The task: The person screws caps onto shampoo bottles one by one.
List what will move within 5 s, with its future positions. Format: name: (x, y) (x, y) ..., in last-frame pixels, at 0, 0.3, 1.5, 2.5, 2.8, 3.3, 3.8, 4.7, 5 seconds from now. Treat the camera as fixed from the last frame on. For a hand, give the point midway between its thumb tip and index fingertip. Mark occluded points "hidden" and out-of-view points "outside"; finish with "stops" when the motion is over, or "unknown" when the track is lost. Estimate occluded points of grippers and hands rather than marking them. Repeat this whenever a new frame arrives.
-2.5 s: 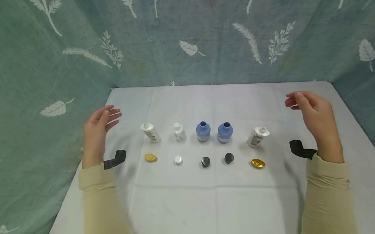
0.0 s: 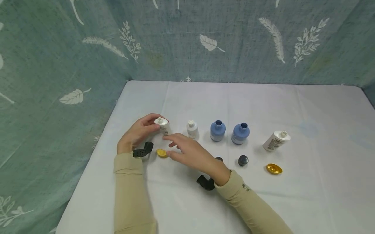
gold oval bottle cap: (162, 153) (162, 153) (161, 153) (162, 139) (162, 130) (161, 120) (157, 121) (154, 125) (155, 125)
right hand: (159, 145) (156, 146) (154, 153) (154, 140) (152, 131) (152, 119) (149, 119) (148, 123) (148, 124)

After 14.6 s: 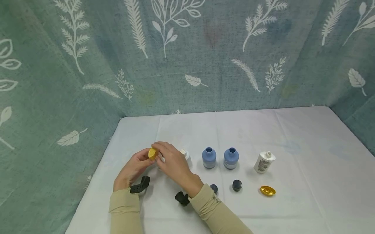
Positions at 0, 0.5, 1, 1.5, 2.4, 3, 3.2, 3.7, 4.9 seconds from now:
left hand: (150, 155) (150, 155) (150, 155) (149, 155) (150, 155) (149, 154) (149, 154) (149, 154) (123, 134)
right hand: (148, 151) (147, 152) (148, 153) (150, 151) (146, 153) (147, 153) (148, 153) (148, 153) (167, 129)

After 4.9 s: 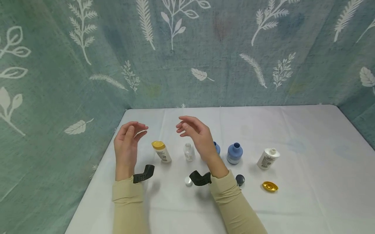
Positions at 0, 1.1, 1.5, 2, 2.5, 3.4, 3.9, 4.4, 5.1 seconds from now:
small white round bottle cap: (189, 181) (189, 181) (189, 181) (189, 181) (189, 181) (189, 180) (191, 170) (192, 149) (188, 142)
left hand: (130, 126) (180, 134) (185, 137) (186, 138) (186, 141) (189, 147) (189, 147) (187, 147) (186, 146)
right hand: (174, 123) (183, 151) (181, 169) (182, 173) (181, 177) (181, 181) (183, 168) (184, 148) (181, 140)

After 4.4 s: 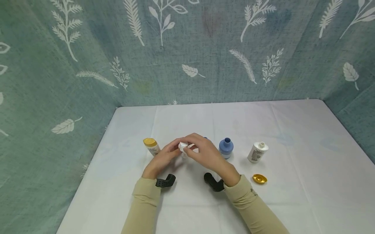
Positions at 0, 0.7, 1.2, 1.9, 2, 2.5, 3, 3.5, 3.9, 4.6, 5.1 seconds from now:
small white round bottle cap: (183, 146) (179, 139) (181, 140) (181, 142) stops
right hand: (175, 145) (172, 137) (173, 138) (173, 140) (173, 141) (176, 140) stops

